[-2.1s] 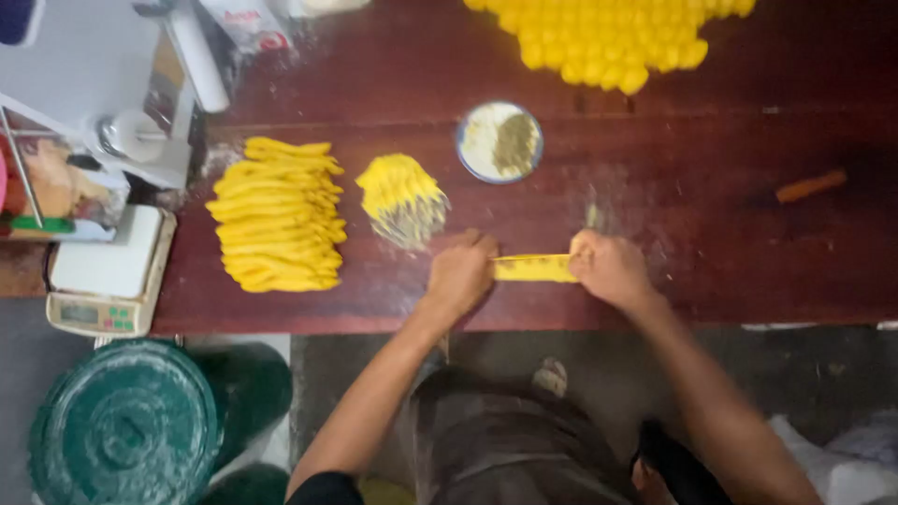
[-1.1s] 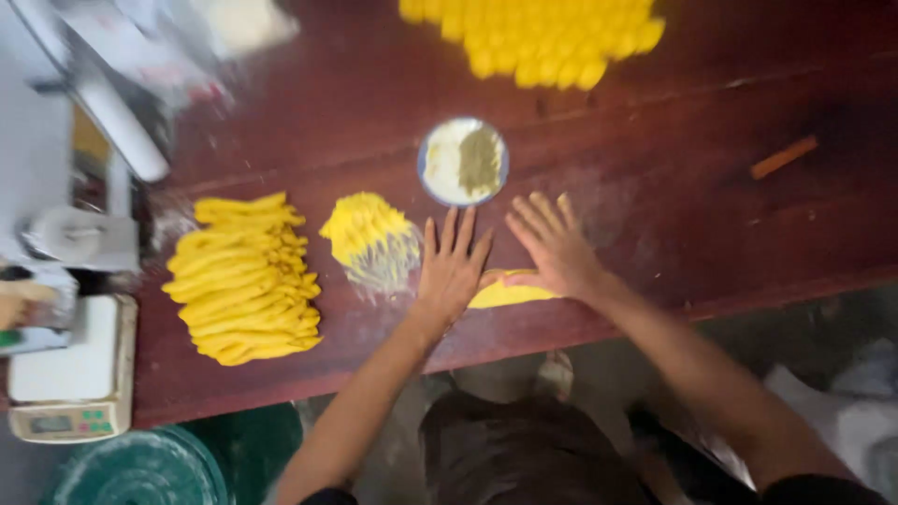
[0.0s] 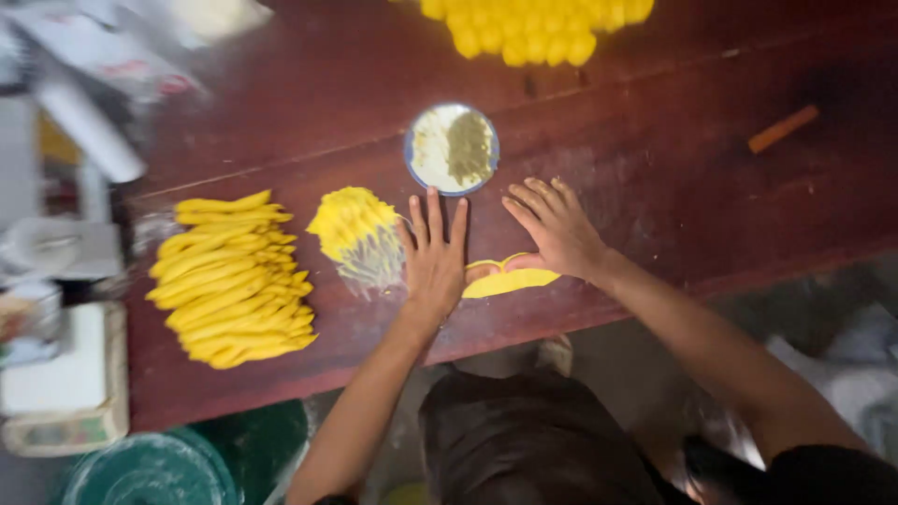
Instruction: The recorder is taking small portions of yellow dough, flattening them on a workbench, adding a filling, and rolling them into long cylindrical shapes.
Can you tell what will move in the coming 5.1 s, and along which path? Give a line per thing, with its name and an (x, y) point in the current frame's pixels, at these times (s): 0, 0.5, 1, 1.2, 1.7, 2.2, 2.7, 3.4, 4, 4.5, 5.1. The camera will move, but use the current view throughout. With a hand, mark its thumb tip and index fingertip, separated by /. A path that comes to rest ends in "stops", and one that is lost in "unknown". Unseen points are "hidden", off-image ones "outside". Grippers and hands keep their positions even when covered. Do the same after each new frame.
yellow dough piece: (508, 281) (516, 258) (530, 270) (466, 235) (209, 178) hidden hidden hidden hidden hidden hidden
yellow dough piece: hidden hidden hidden hidden hidden hidden (484, 7) (531, 232) (516, 298) (576, 298) (405, 354)
left hand: (500, 270)/(464, 201) (516, 254)/(489, 210) (512, 290)/(501, 262) (442, 264)/(433, 242) (203, 198)/(200, 168) (383, 80)/(391, 68) (504, 33)/outside (512, 250)/(521, 200) (497, 273)/(511, 279) (548, 258)/(550, 291) (394, 332)/(407, 371)
right hand: (503, 270)/(502, 197) (517, 242)/(525, 193) (550, 275)/(552, 260) (496, 240)/(490, 214) (354, 219)/(343, 193) (643, 272)/(642, 260) (727, 181)/(732, 166) (539, 250)/(547, 228) (515, 314)/(519, 300) (587, 297)/(585, 284) (412, 280)/(388, 224)

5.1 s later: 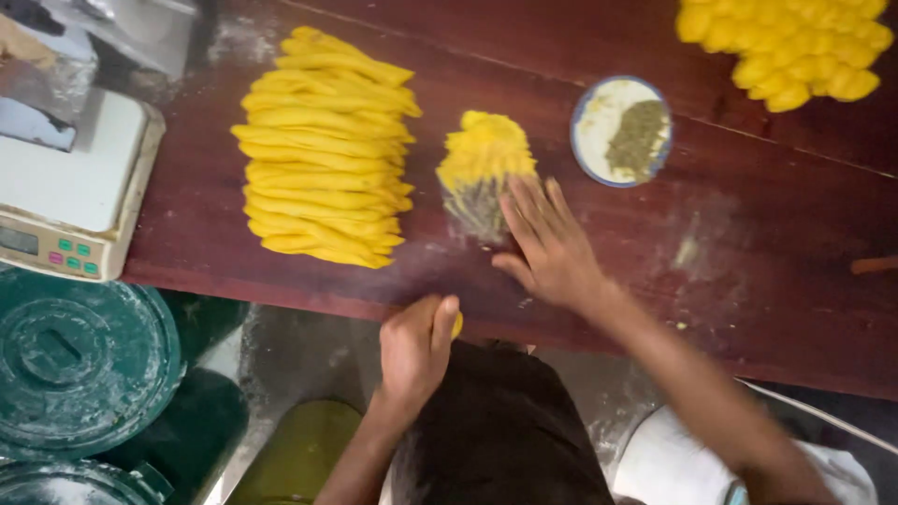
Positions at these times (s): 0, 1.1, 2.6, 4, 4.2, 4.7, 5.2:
yellow dough piece: (453, 324) (507, 341) (633, 280) (617, 265) (662, 292) (671, 296) (665, 287)
left hand: (456, 298)/(444, 339) (541, 369)/(532, 365) (604, 286)/(619, 280) (576, 322)/(582, 290) (542, 314)/(539, 286) (482, 256)/(492, 244) (472, 247)/(484, 240)
right hand: (489, 257)/(501, 194) (544, 309)/(560, 266) (575, 307)/(629, 276) (658, 309)/(677, 282) (700, 322)/(773, 291) (632, 242)/(650, 211) (615, 185)/(615, 166)

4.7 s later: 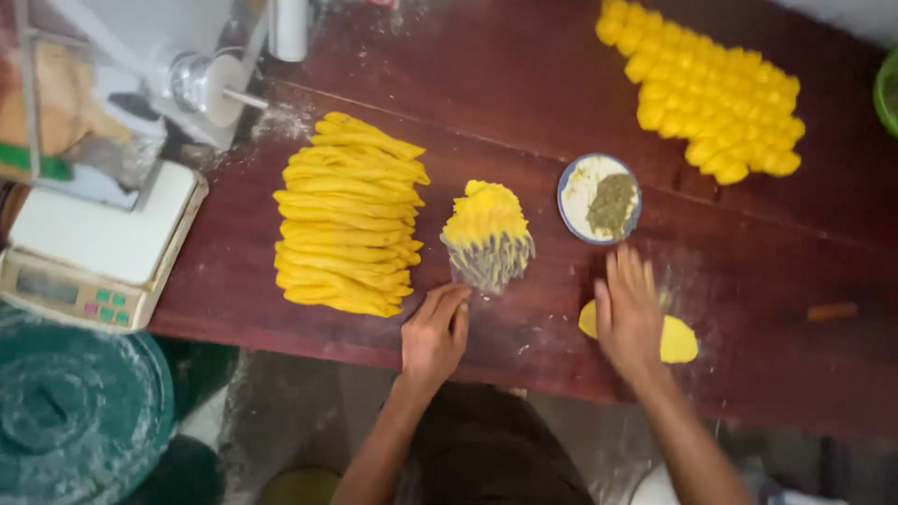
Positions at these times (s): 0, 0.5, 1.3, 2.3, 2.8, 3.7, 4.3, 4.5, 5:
yellow dough piece: (638, 331) (632, 324) (632, 324) (632, 324) (623, 330) (613, 325) (621, 337) (616, 338) (598, 323)
left hand: (465, 304)/(473, 293) (455, 297)/(465, 289) (472, 302)/(480, 295) (552, 334)/(565, 330) (590, 325)/(595, 305) (609, 329)/(619, 276) (607, 345)/(615, 305) (601, 344)/(608, 308) (597, 317)/(608, 255)
right hand: (597, 283)/(608, 256) (577, 235)/(574, 218) (615, 327)/(606, 318) (613, 387)/(640, 343) (658, 355)/(658, 341) (607, 336)/(646, 273) (600, 378)/(629, 320) (606, 370)/(628, 329) (598, 317)/(619, 271)

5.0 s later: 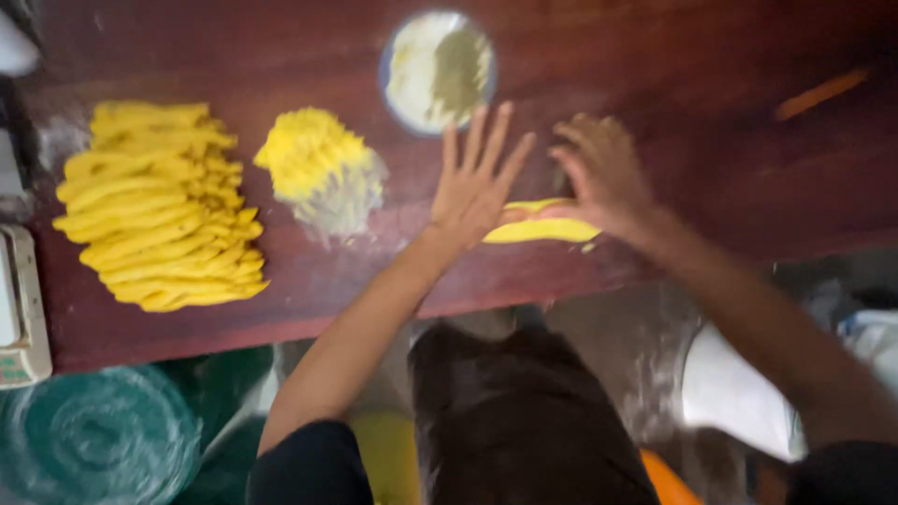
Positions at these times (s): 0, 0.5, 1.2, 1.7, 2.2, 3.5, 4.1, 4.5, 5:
yellow dough piece: (539, 223) (538, 197) (528, 200) (207, 108) hidden hidden hidden hidden hidden
yellow dough piece: hidden hidden hidden hidden hidden (468, 248) (508, 278) (423, 314) (302, 365)
left hand: (536, 216)/(530, 137) (548, 205)/(528, 155) (453, 247)/(452, 220) (132, 138)/(127, 107) outside (443, 215)/(467, 229) (458, 245)/(460, 269) (379, 330)/(388, 366) (266, 333)/(298, 358)
right hand: (540, 215)/(552, 151) (552, 219)/(566, 163) (523, 223)/(517, 189) (214, 140)/(194, 109) (636, 155)/(632, 144) (450, 254)/(460, 233) (544, 261)/(537, 251) (378, 263)/(347, 202) (316, 239)/(268, 174)

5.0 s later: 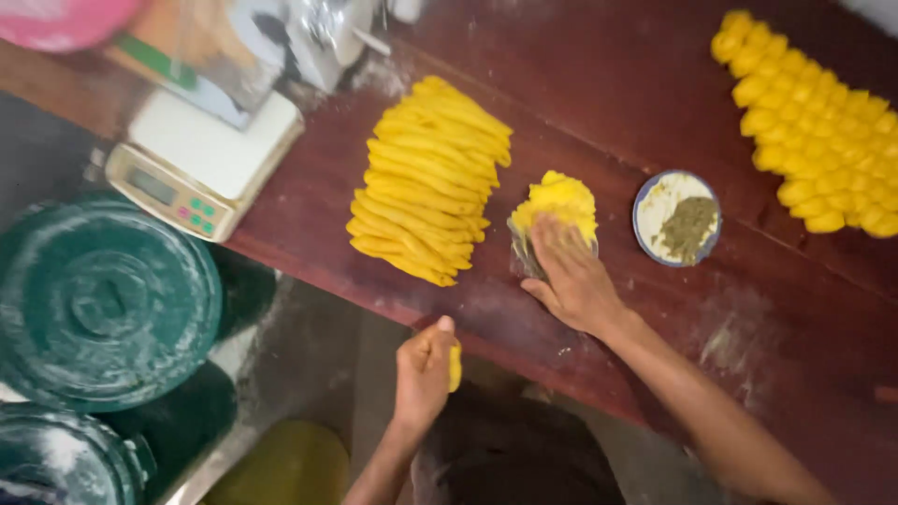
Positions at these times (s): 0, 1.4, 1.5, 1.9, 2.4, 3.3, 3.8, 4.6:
yellow dough piece: (453, 368) (707, 372) (710, 368) (726, 381) (692, 356) stops
left hand: (444, 326)/(452, 360) (672, 356)/(680, 352) (680, 358)/(683, 353) (691, 374)/(710, 366) (679, 359)/(688, 351) (653, 374)/(658, 344) (641, 359)/(644, 325) (585, 377)/(575, 351)
right hand: (525, 284)/(536, 226) (679, 397)/(737, 379) (671, 382)/(732, 375) (672, 388)/(724, 372) (647, 382)/(680, 348) (650, 370)/(702, 352) (605, 399)/(662, 349) (659, 423)/(689, 391)

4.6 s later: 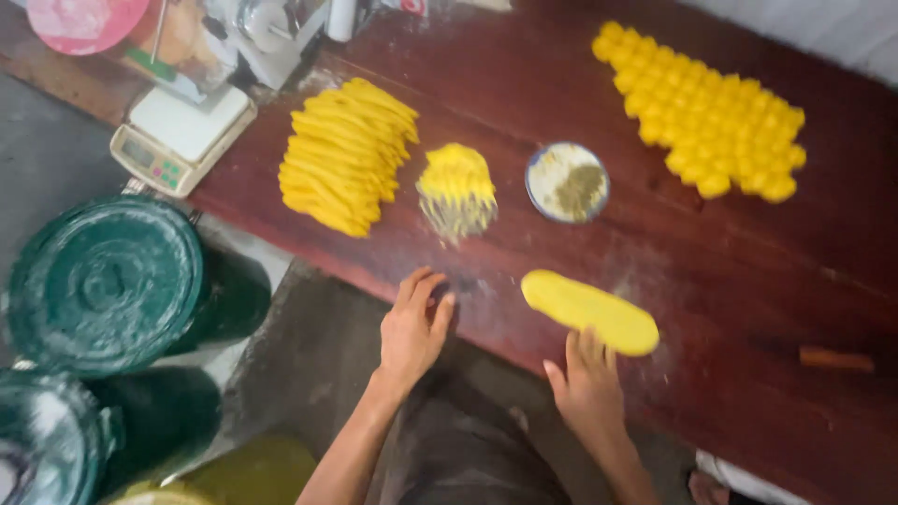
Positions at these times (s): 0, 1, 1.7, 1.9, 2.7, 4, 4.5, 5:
left hand: (448, 302)/(440, 279) (385, 213)/(392, 202) (394, 231)/(400, 223) (403, 243)/(413, 235) (457, 281)/(469, 274) (551, 337)/(563, 293) (547, 327)/(554, 279) (537, 302)/(542, 281)
right hand: (549, 367)/(575, 333) (557, 226)/(567, 202) (592, 237)/(579, 234) (593, 279)/(596, 266) (543, 295)/(539, 281) (550, 351)/(610, 329) (550, 386)/(589, 349) (630, 326)/(639, 318)

